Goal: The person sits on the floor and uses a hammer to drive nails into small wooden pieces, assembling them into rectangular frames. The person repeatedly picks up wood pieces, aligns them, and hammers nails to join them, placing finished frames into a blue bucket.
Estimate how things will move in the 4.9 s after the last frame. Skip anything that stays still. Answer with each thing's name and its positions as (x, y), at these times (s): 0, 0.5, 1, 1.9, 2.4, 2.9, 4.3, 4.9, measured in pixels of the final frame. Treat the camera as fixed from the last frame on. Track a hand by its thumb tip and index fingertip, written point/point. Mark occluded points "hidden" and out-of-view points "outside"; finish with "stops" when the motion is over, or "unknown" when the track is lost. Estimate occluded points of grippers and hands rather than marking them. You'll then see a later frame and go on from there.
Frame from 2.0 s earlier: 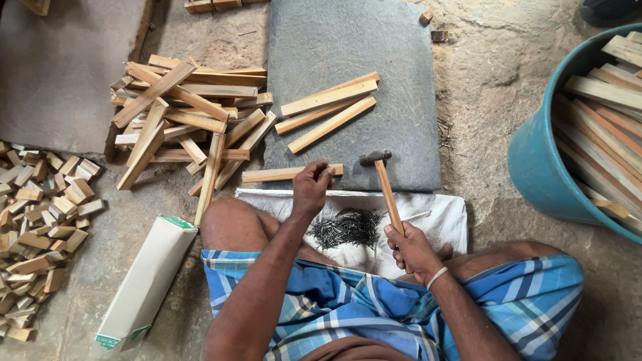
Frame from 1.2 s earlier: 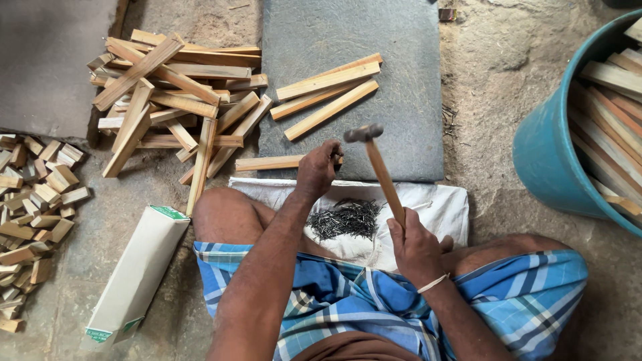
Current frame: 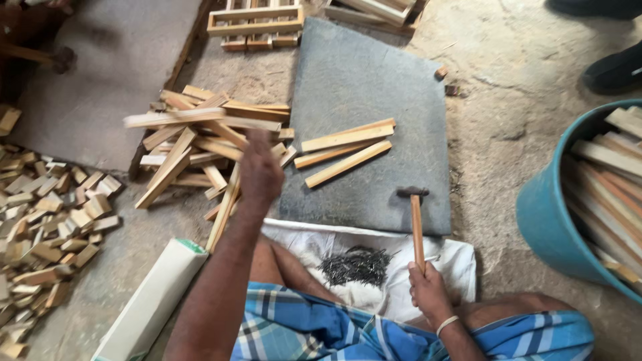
wooden-handled hammer: (417, 227) (419, 231) (399, 245) (394, 234) (391, 228) (409, 223) (406, 216) (418, 225)
light brown wooden slat: (176, 118) (144, 129) stops
pale wooden slat with orange side: (348, 163) (364, 185) (311, 229) (311, 229) (311, 229) (323, 196) (317, 200) (333, 195)
left hand: (277, 151)/(263, 129) (337, 203)/(342, 204) (350, 262)/(354, 256) unknown
right hand: (411, 264)/(412, 274) (414, 265)/(415, 276) (402, 281)/(403, 293) unknown

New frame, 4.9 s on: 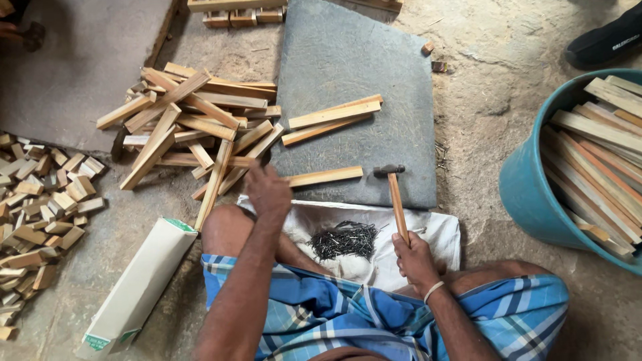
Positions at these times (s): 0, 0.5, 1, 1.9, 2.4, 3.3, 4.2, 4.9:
wooden-handled hammer: (397, 203) (377, 215) (383, 213) (378, 202) (404, 199) (404, 208) (397, 208) (390, 208)
pale wooden slat with orange side: (316, 176) (291, 186) (291, 186) (287, 183) (288, 181) (156, 183) stops
pale cream wooden slat: (335, 114) (335, 114) (335, 114) (335, 114) (335, 114) (334, 113) (304, 181) (304, 181)
left hand: (292, 179)/(276, 174) (356, 245)/(364, 240) (355, 243)/(362, 238) (336, 187)/(334, 171) (334, 190)/(331, 168) (305, 130)/(299, 111) (329, 208)/(334, 197) (337, 193)/(343, 189)
right hand: (393, 237)/(394, 246) (382, 248)/(383, 255) (382, 247)/(384, 252) (385, 243)/(392, 241) (403, 244)/(411, 231) (396, 241)/(397, 248) (392, 240)/(393, 248) (386, 242)/(388, 247)

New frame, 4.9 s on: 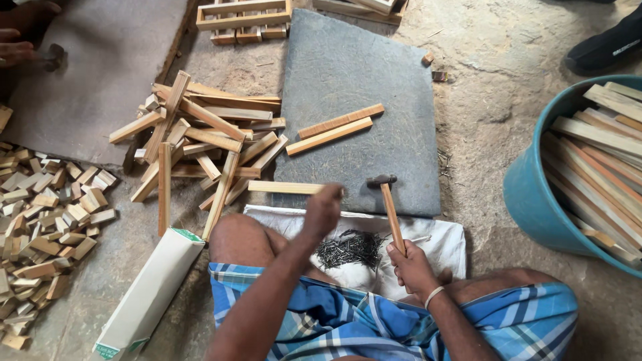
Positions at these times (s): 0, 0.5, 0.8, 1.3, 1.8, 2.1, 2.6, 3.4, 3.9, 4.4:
wooden-handled hammer: (391, 213) (388, 212) (378, 203) (427, 222) (395, 212) (403, 211) (385, 213) (380, 220) (386, 211) (378, 202)
pale cream wooden slat: (295, 188) (288, 181) (286, 180) (287, 180) (275, 183) (308, 175) (295, 190) (295, 190) (297, 183) (293, 181)
left hand: (339, 199)/(344, 194) (340, 190)/(339, 177) (339, 190)/(338, 176) (327, 186)/(327, 162) (333, 179)/(335, 165) (282, 161)/(266, 154) (366, 259)/(367, 252) (354, 249)/(355, 239) (336, 191)/(336, 177) (343, 188)/(340, 173)
right hand: (388, 247)/(389, 252) (387, 244)/(390, 255) (386, 244)/(395, 236) (404, 248)/(416, 231) (400, 246)/(403, 252) (402, 245)/(402, 252) (391, 247)/(393, 257) (378, 248)/(381, 253) (391, 247)/(384, 249) (387, 244)/(395, 235)

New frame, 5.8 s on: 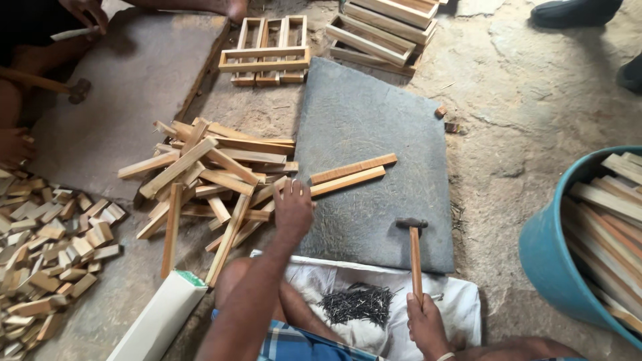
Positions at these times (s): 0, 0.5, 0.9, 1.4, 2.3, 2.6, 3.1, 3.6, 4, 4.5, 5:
wooden-handled hammer: (415, 259) (413, 265) (421, 278) (395, 277) (405, 268) (406, 264) (384, 257) (380, 253) (416, 268) (399, 275) (401, 265)
yellow-orange wooden slat: (341, 183) (349, 191) (341, 240) (318, 240) (309, 231) (307, 229) (305, 228) (306, 230) (324, 213) (308, 250) (308, 250)
left hand: (314, 201)/(308, 185) (321, 209)/(321, 201) (302, 247)/(307, 242) (378, 323)/(380, 317) (349, 228)/(350, 219) (352, 227)/(351, 216) (351, 227)/(349, 222) (347, 232)/(345, 213) (317, 191)/(309, 185) (358, 283)/(360, 274) (364, 300)/(368, 296)
right hand: (409, 296)/(411, 307) (405, 294)/(405, 305) (417, 316)/(415, 318) (398, 313)/(395, 313) (402, 303)/(399, 310) (402, 301)/(402, 309) (397, 299)/(407, 293) (396, 297)/(405, 293) (413, 306)/(415, 317) (399, 308)/(401, 314) (399, 304)/(401, 309)

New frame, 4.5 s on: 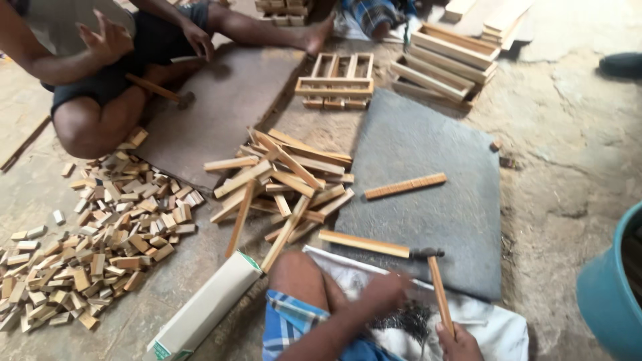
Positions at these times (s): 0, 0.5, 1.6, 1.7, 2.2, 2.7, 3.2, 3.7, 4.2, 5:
wooden-handled hammer: (439, 289) (443, 279) (431, 268) (437, 271) (437, 269) (456, 292) (460, 284) (475, 273) (436, 286) (445, 278)
yellow-orange wooden slat: (364, 244) (364, 244) (357, 230) (356, 231) (357, 239) (268, 159) (260, 162) stops
reddish-orange wooden slat: (404, 186) (404, 186) (404, 186) (404, 186) (404, 186) (404, 186) (412, 172) (391, 234) (363, 236) (356, 232)
left hand: (398, 288)/(401, 280) (403, 304)/(407, 301) (402, 243)/(401, 229) (400, 243)/(402, 226) (392, 251)/(402, 234) (328, 196)/(323, 183) (388, 191)/(386, 178) (355, 222)/(360, 215) (408, 313)/(412, 309) (392, 237)/(394, 227)
right hand: (436, 321)/(437, 328) (437, 317)/(439, 323) (438, 309)/(450, 308) (442, 313)/(452, 312) (448, 320)/(456, 317) (443, 312)/(443, 317) (443, 318)/(443, 321) (458, 304)/(458, 315) (433, 322)/(435, 334) (436, 311)/(435, 318)

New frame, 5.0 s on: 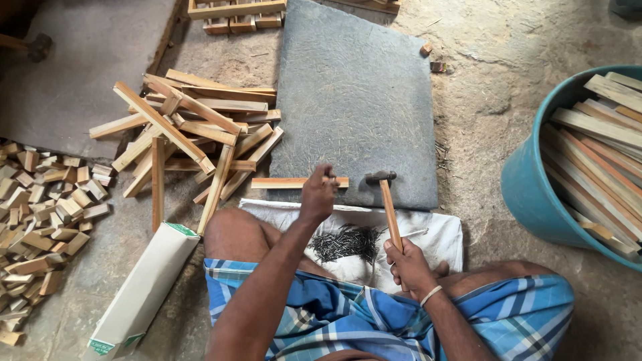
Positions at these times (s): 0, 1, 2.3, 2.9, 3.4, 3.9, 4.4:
reddish-orange wooden slat: (299, 183) (296, 181) (314, 181) (300, 179) stops
left hand: (335, 181)/(336, 170) (341, 179)/(341, 169) (330, 207)/(330, 202) (357, 240)/(365, 234) (339, 174)/(341, 166) (364, 191)/(361, 173) (361, 243)/(366, 238)
right hand: (385, 243)/(386, 249) (391, 241)/(401, 236) (391, 238)/(393, 250) (387, 241)/(389, 248) stops

